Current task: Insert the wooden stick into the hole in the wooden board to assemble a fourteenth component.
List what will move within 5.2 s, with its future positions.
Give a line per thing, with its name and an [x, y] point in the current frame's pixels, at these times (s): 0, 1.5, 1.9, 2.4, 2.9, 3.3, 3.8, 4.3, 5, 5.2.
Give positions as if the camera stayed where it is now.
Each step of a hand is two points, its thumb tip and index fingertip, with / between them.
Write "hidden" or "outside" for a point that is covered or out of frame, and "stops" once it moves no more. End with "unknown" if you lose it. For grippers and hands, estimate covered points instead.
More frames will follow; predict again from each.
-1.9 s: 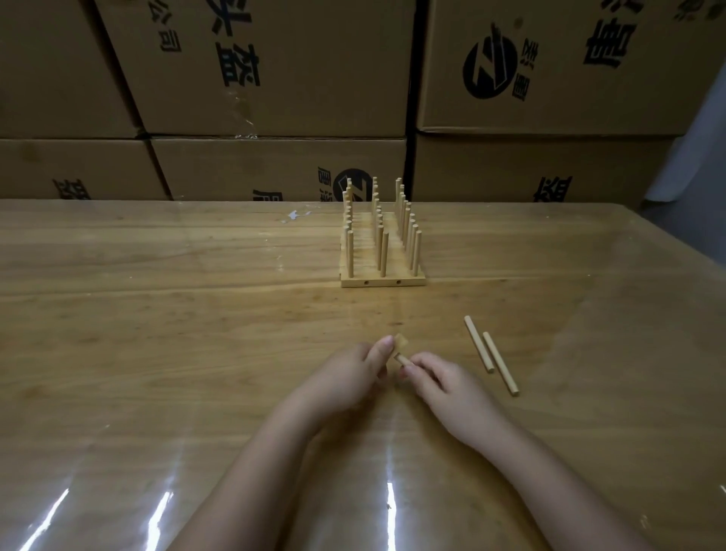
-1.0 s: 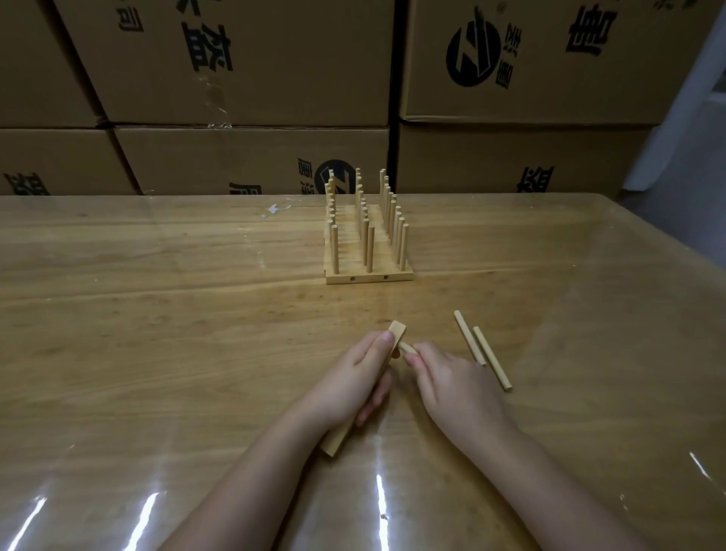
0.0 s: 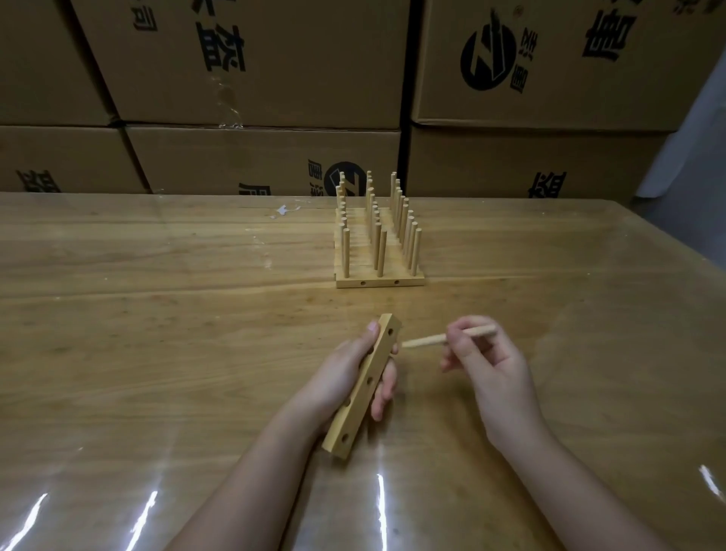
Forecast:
wooden bar with holes: [363, 386] [362, 392] [369, 395] [369, 407] [368, 411] [372, 402] [350, 369] [351, 370] [328, 356] [330, 358]
wooden dowel stick: [449, 337] [429, 355] [433, 362] [432, 380] [434, 387] [432, 378] [369, 290] [364, 299] [351, 285] [354, 287]
left hand: [380, 321]/[402, 356] [387, 329]/[393, 359] [398, 335]/[405, 363] [404, 345]/[423, 325] [407, 351]/[427, 335] [407, 344]/[419, 320] [349, 306]/[381, 324] [355, 306]/[387, 318] [316, 296]/[339, 311] [321, 298]/[342, 314]
right hand: [451, 333]/[444, 332] [431, 362]/[420, 348] [428, 363]/[420, 352] [416, 368]/[415, 375] [414, 370]/[416, 398] [410, 362]/[404, 379] [404, 377]/[402, 346] [418, 361]/[426, 390] [469, 350]/[473, 341] [467, 353]/[475, 349]

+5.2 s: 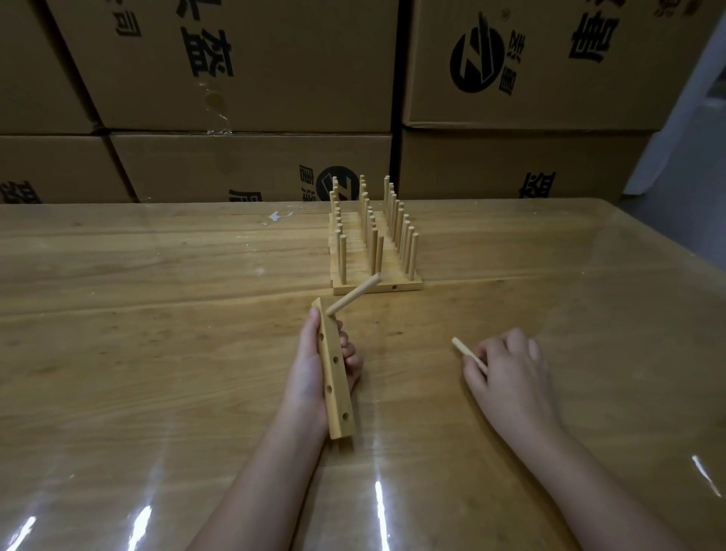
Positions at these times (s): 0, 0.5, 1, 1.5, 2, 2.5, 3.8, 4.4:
wooden bar with holes: [331, 368] [345, 376] [351, 378] [353, 384] [355, 386] [350, 379] [354, 387] [359, 390]
wooden dowel stick: [354, 294] [390, 311] [400, 315] [411, 330] [415, 336] [396, 313] [416, 337] [425, 343]
wooden dowel stick: [479, 361] [424, 370] [396, 392] [401, 390] [406, 392] [397, 388] [404, 396] [411, 400]
left hand: [320, 307]/[342, 322] [346, 311]/[364, 328] [353, 314]/[371, 330] [364, 322]/[371, 335] [369, 323]/[369, 342] [353, 314]/[373, 332] [370, 325]/[377, 342] [375, 324]/[380, 342]
right hand: [469, 357]/[477, 352] [419, 376]/[406, 361] [392, 398]/[370, 374] [396, 395]/[378, 379] [403, 400]/[396, 393] [392, 390]/[393, 390] [401, 395]/[388, 390] [402, 399]/[384, 387]

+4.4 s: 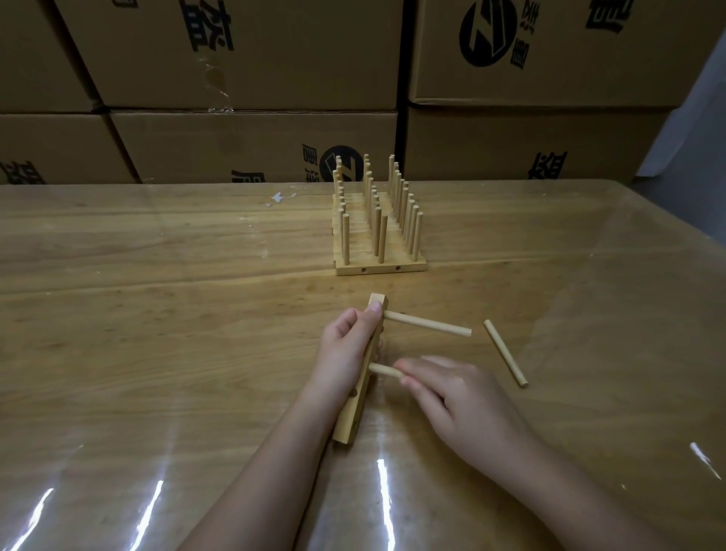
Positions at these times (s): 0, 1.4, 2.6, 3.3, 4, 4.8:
wooden bar with holes: [361, 369] [372, 375] [320, 344] [327, 342] [326, 341] [333, 344]
wooden dowel stick: [428, 324] [440, 338] [283, 277] [309, 264] [307, 267] [362, 275]
wooden dowel stick: [412, 377] [422, 388] [280, 313] [322, 313] [324, 319] [377, 325]
wooden dowel stick: [506, 352] [506, 352] [480, 341] [402, 350] [396, 372] [391, 387]
left hand: [377, 304]/[383, 323] [393, 311]/[389, 337] [326, 299]/[345, 302] [314, 281]/[343, 296] [301, 280]/[333, 297] [313, 281]/[344, 314]
right hand: [403, 378]/[386, 366] [394, 374]/[390, 380] [467, 332]/[464, 316] [422, 359]/[426, 353] [404, 371]/[378, 365] [389, 388]/[374, 380]

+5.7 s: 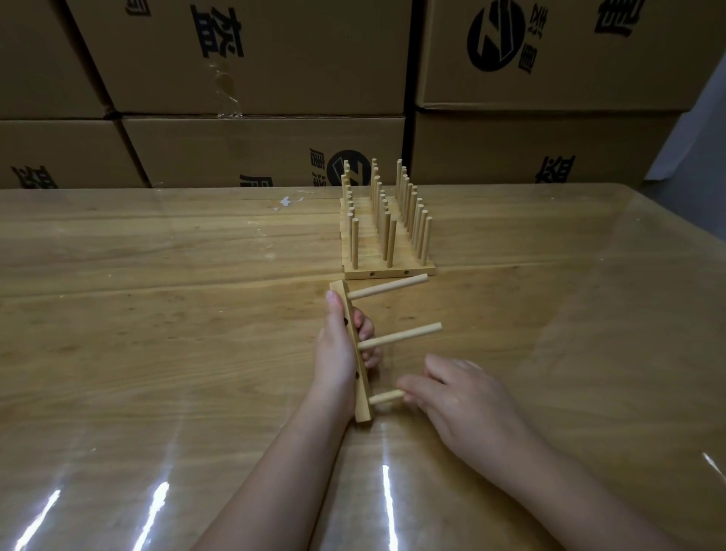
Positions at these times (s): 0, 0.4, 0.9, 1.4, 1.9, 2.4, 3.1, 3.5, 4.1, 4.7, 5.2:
wooden bar with holes: [353, 351] [355, 351] [358, 350] [358, 350] [363, 352] [353, 348] [367, 353] [368, 355] [388, 372] stops
wooden dowel stick: [388, 286] [392, 289] [395, 290] [398, 291] [405, 295] [382, 282] [410, 294] [410, 295] [455, 336] [456, 337] [451, 342]
wooden dowel stick: [399, 336] [401, 338] [404, 338] [405, 341] [410, 344] [398, 327] [415, 343] [415, 345] [439, 385] [442, 384] [438, 394]
wooden dowel stick: [411, 392] [411, 395] [413, 394] [412, 399] [416, 402] [415, 381] [422, 406] [422, 405] [426, 448] [425, 447] [418, 452]
left hand: [330, 286]/[361, 325] [335, 284]/[364, 325] [337, 285]/[365, 324] [340, 286]/[366, 326] [346, 288]/[372, 328] [326, 287]/[361, 320] [350, 289]/[380, 329] [353, 291]/[381, 329] [397, 308]/[417, 334] [401, 309]/[418, 335] [403, 310]/[413, 339]
right hand: [409, 401]/[403, 398] [410, 403]/[401, 401] [402, 397]/[395, 390] [403, 397]/[405, 406] [398, 395]/[388, 390] [434, 367]/[422, 349] [390, 422]/[395, 415] [387, 405]/[392, 405] [395, 373]/[403, 364] [399, 368]/[399, 366] [425, 330]/[432, 329]

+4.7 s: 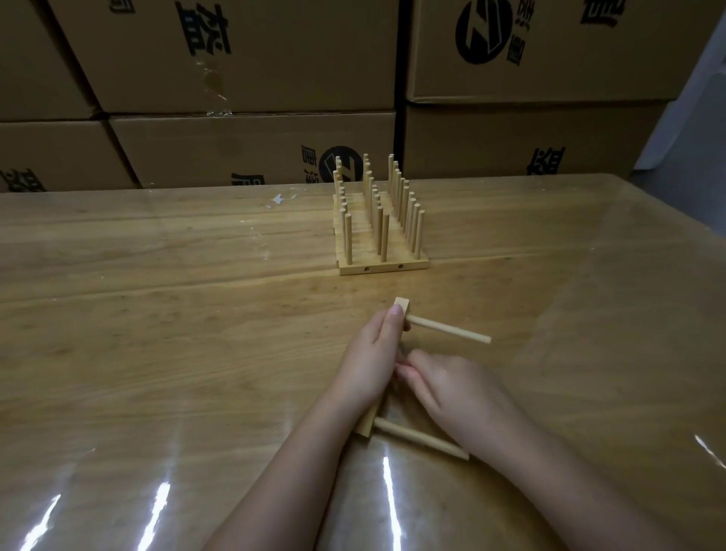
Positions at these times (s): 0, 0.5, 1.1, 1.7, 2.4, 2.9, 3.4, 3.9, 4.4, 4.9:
wooden bar with holes: [385, 367] [381, 368] [381, 380] [377, 371] [358, 337] [400, 353] [403, 363] stops
wooden dowel stick: [449, 329] [445, 334] [444, 344] [435, 326] [352, 270] [351, 305] [352, 329] stops
wooden dowel stick: [437, 376] [433, 386] [438, 397] [430, 378] [389, 300] [403, 305] [402, 328] stops
wooden dowel stick: [422, 439] [415, 443] [419, 457] [419, 438] [425, 333] [451, 305] [454, 331] [452, 330] [452, 329] [460, 329]
left hand: [395, 304]/[412, 329] [397, 305]/[407, 333] [402, 313]/[417, 340] [387, 303]/[405, 329] [326, 297]/[339, 286] [359, 298]/[365, 291] [347, 284]/[357, 325] [345, 292]/[354, 329] [343, 293]/[355, 330] [399, 283]/[405, 270]
right hand: [394, 361]/[395, 360] [419, 323]/[426, 322] [408, 325]/[424, 351] [416, 286]/[414, 306] [391, 378]/[394, 348] [444, 352]/[446, 317] [447, 284]/[439, 324] [448, 303]/[452, 329] [454, 299]/[450, 331] [479, 300]/[438, 316]

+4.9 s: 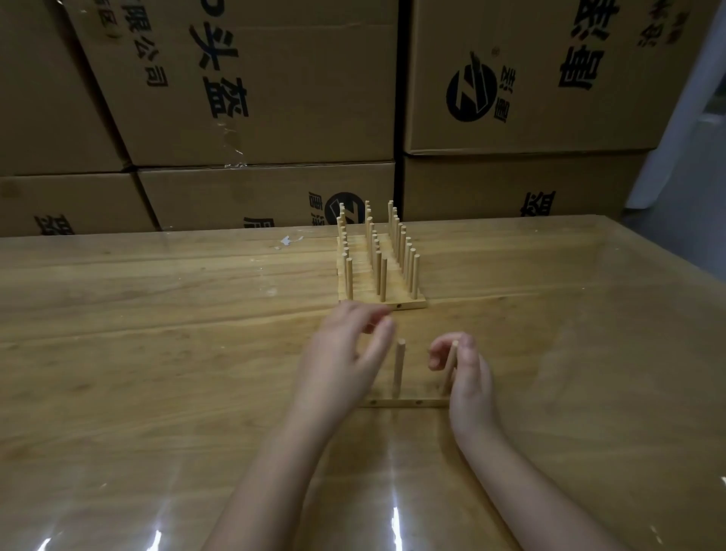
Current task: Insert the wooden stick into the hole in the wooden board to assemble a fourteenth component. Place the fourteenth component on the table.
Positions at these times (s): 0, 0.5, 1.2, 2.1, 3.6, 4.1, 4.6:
wooden bar with holes: [399, 399] [398, 398] [397, 399] [390, 325] [390, 311] [391, 314] [384, 312]
wooden dowel stick: [352, 367] [352, 365] [348, 369] [353, 303] [354, 287] [357, 290] [350, 288]
wooden dowel stick: [399, 367] [399, 367] [398, 367] [390, 297] [390, 285] [392, 288] [385, 285]
wooden dowel stick: [449, 368] [447, 366] [449, 368] [429, 294] [427, 282] [428, 285] [421, 283]
left hand: [392, 325]/[399, 312] [432, 338]/[401, 353] [337, 302]/[342, 290] [358, 329]/[350, 319] [362, 309]/[348, 308] [349, 315]/[341, 305] [341, 312]/[338, 313]
right hand: [466, 341]/[430, 355] [453, 331]/[429, 373] [482, 322]/[443, 331] [501, 316]/[482, 334] [495, 318]/[478, 336] [439, 343]/[446, 324] [421, 329]/[427, 305]

